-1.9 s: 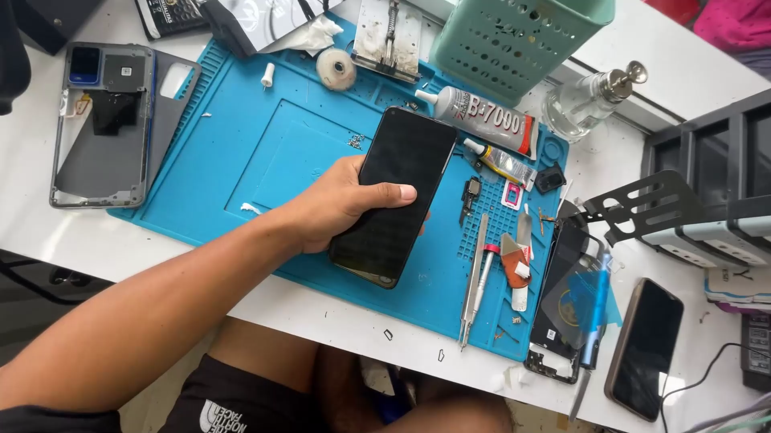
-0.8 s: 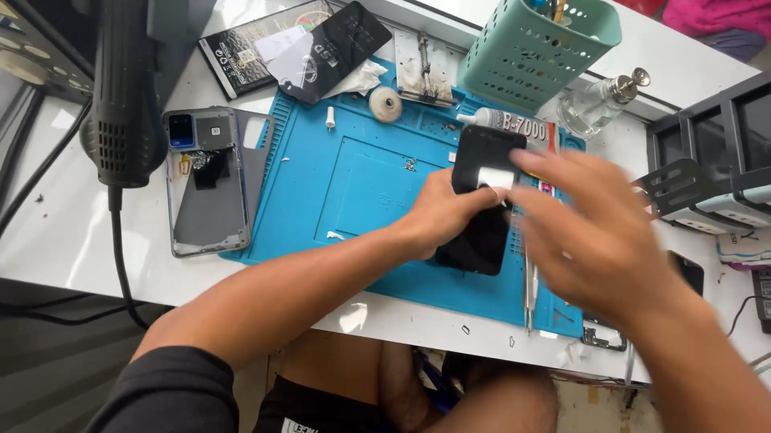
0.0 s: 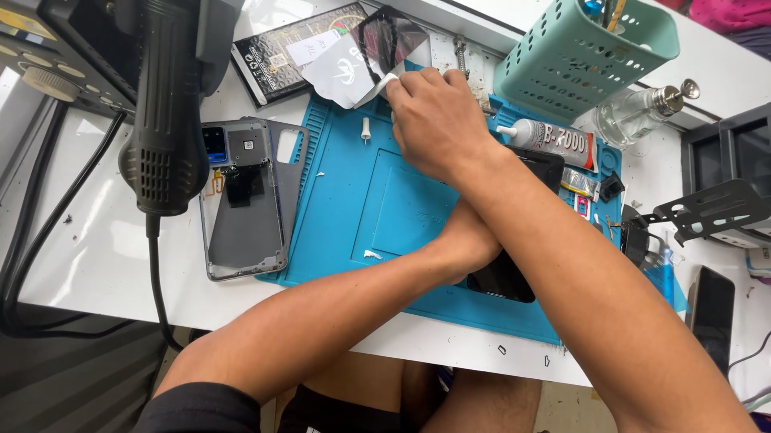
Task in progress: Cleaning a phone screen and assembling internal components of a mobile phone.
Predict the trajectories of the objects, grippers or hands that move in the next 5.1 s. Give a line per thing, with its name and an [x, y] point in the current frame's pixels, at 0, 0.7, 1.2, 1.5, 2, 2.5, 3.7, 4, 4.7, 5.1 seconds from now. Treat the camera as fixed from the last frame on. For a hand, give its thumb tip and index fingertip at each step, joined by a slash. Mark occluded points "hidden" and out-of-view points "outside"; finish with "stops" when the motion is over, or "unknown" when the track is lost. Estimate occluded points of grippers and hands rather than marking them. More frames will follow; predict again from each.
black smartphone: [520, 226] [519, 228] [519, 228] [519, 227] [519, 230] [523, 229] [520, 231] [521, 229] [521, 224] [531, 241]
white tissue: [385, 83] [511, 104] [614, 176] [752, 118] [699, 86] [693, 85] [678, 96] [674, 99] [714, 182] [661, 248]
left hand: [527, 218]/[513, 226] [543, 219]/[530, 218] [553, 221]/[536, 217] [545, 222]/[539, 206] [545, 224]/[539, 216] [546, 222]/[541, 207] [546, 227]/[539, 214] [545, 225]/[539, 210] [545, 225]/[536, 216] [558, 243]/[547, 234]
right hand: [397, 112]/[397, 89] [547, 131]/[536, 112] [644, 184]/[638, 170] [763, 126]/outside [703, 90]/[711, 86] [701, 89]/[701, 80] [675, 115]/[684, 88] [682, 112]/[679, 97] [731, 168]/[728, 159] [651, 236]/[645, 225]

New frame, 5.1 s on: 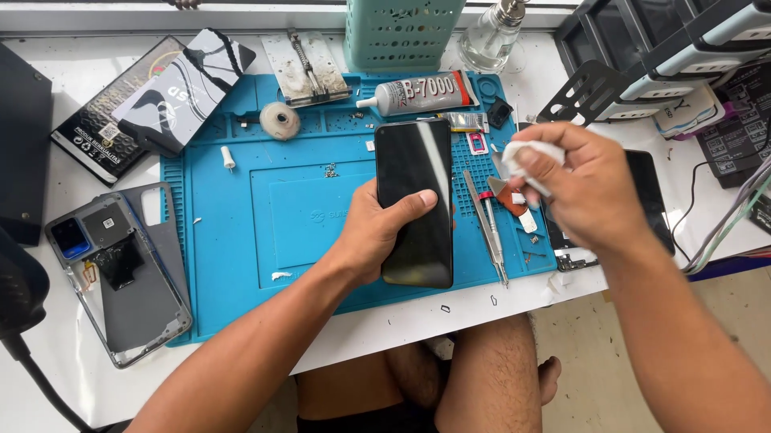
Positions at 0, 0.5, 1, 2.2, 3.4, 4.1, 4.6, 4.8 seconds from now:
black smartphone: [414, 203] [421, 210] [414, 202] [444, 235] [432, 218] stops
white tissue: [530, 160] [495, 221] [477, 264] [519, 166] [472, 268] [495, 262] [491, 172] [481, 165]
left hand: [433, 196]/[432, 189] [446, 206]/[437, 194] [437, 195]/[426, 184] [470, 242]/[455, 233] [449, 219]/[440, 215] [449, 218]/[442, 210] [454, 224]/[449, 213] [454, 221]/[450, 208]
right hand: [519, 152]/[511, 143] [476, 223]/[483, 207] [459, 260]/[469, 243] [499, 154]/[508, 156] [456, 259]/[457, 256] [495, 264]/[507, 256] [493, 169]/[498, 164] [482, 170]/[485, 165]

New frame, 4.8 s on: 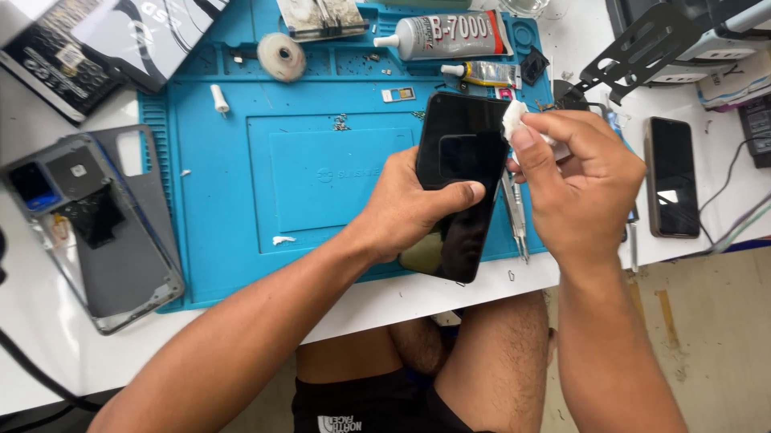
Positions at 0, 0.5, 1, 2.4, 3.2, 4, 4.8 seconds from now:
black smartphone: [454, 188] [455, 185] [453, 185] [448, 187] [444, 179] [440, 173] [428, 161]
white tissue: [520, 123] [505, 112] [499, 117] [499, 211] [490, 150] [493, 248] [439, 244]
left hand: [480, 187]/[475, 172] [468, 158]/[473, 165] [457, 144]/[435, 184] [459, 157]/[455, 176] [441, 111]/[452, 130] [461, 146]/[458, 158] [438, 128]/[430, 148]
right hand: [522, 128]/[524, 122] [505, 115]/[506, 129] [495, 119]/[498, 135] [488, 201]/[486, 213] [483, 146]/[482, 164] [483, 241]/[480, 257] [437, 248]/[438, 245]

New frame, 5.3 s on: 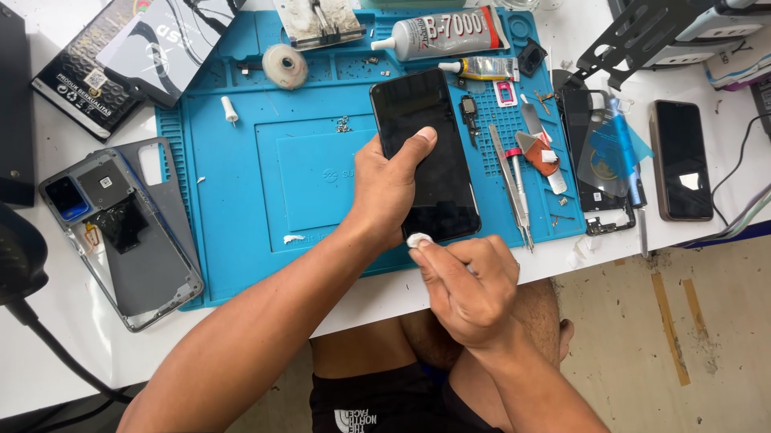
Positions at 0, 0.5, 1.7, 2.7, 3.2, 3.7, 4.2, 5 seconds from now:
black smartphone: [425, 156] [459, 188] [476, 232] [474, 130] [446, 148] [453, 156] stops
white tissue: [419, 241] [513, 224] [571, 186] [560, 193] [511, 240] [517, 251] [520, 250] [518, 238]
left hand: [432, 126]/[427, 144] [477, 168]/[469, 178] [497, 231]/[481, 230] [441, 126]/[467, 148] [433, 126]/[445, 123] [450, 151]/[454, 127] [458, 156]/[467, 131] [459, 168]/[466, 151]
right hand: [422, 246]/[421, 244] [514, 222]/[510, 221] [559, 185]/[553, 175] [544, 179]/[558, 176] [484, 225]/[516, 219] [492, 238]/[527, 234] [495, 235]/[528, 234] [494, 220]/[524, 217]

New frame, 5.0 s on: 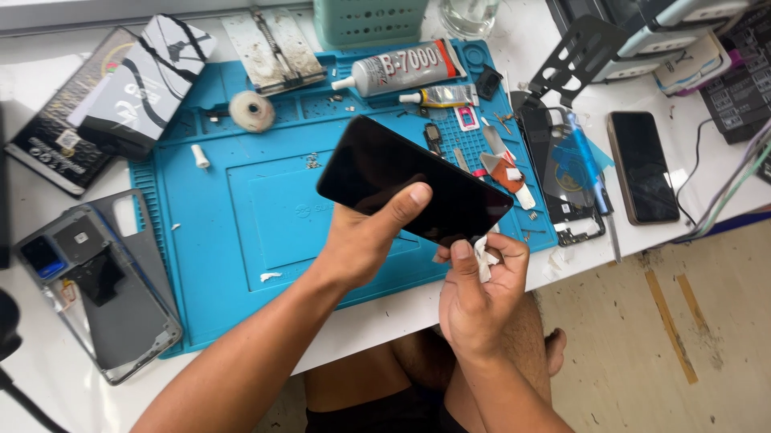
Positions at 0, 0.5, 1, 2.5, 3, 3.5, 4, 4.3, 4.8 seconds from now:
black smartphone: [416, 184] [417, 183] [431, 183] [429, 184] [420, 185] [421, 186] [418, 185] [414, 185] [393, 186]
left hand: [419, 195]/[425, 178] [416, 192]/[431, 168] [339, 172]/[436, 168] [342, 164]/[422, 159] [334, 151]/[407, 164] [335, 149]/[405, 166] [320, 149]/[405, 157] [324, 147]/[399, 156] [374, 161]/[378, 161]
right hand: [460, 242]/[488, 236] [464, 234]/[485, 224] [468, 234]/[491, 227] [467, 241]/[492, 238] [465, 254]/[489, 248] [466, 256]/[488, 248] [464, 254]/[486, 244] [459, 255]/[481, 245] [487, 253]/[478, 242]

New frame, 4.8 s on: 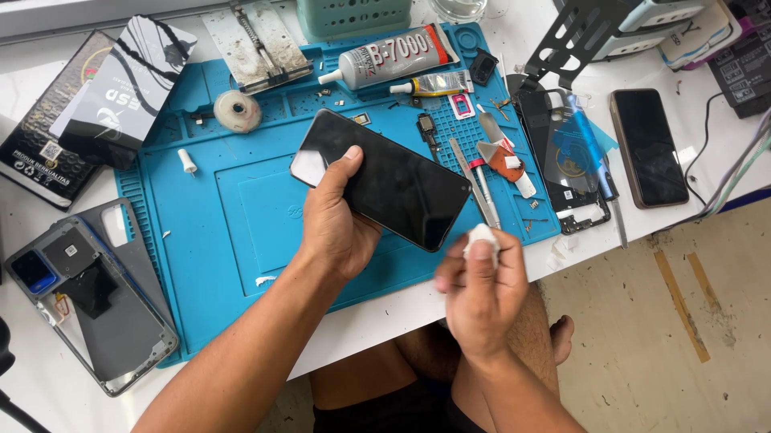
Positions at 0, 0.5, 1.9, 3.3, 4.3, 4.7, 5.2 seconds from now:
black smartphone: [382, 179] [385, 183] [397, 197] [398, 199] [391, 195] [392, 197] [397, 199]
white tissue: [482, 241] [495, 221] [493, 226] [496, 231] [455, 294] [513, 240] [490, 236]
left hand: [360, 154]/[365, 154] [380, 162]/[376, 156] [400, 176]/[394, 169] [393, 173]/[392, 169] [377, 168]/[379, 169] [382, 171]/[382, 168] [398, 170]/[391, 170]
right hand: [482, 245]/[473, 233] [497, 234]/[497, 212] [496, 238]/[497, 231] [501, 247]/[501, 240] [463, 306]/[461, 297] [519, 257]/[516, 250] [503, 247]/[506, 239]

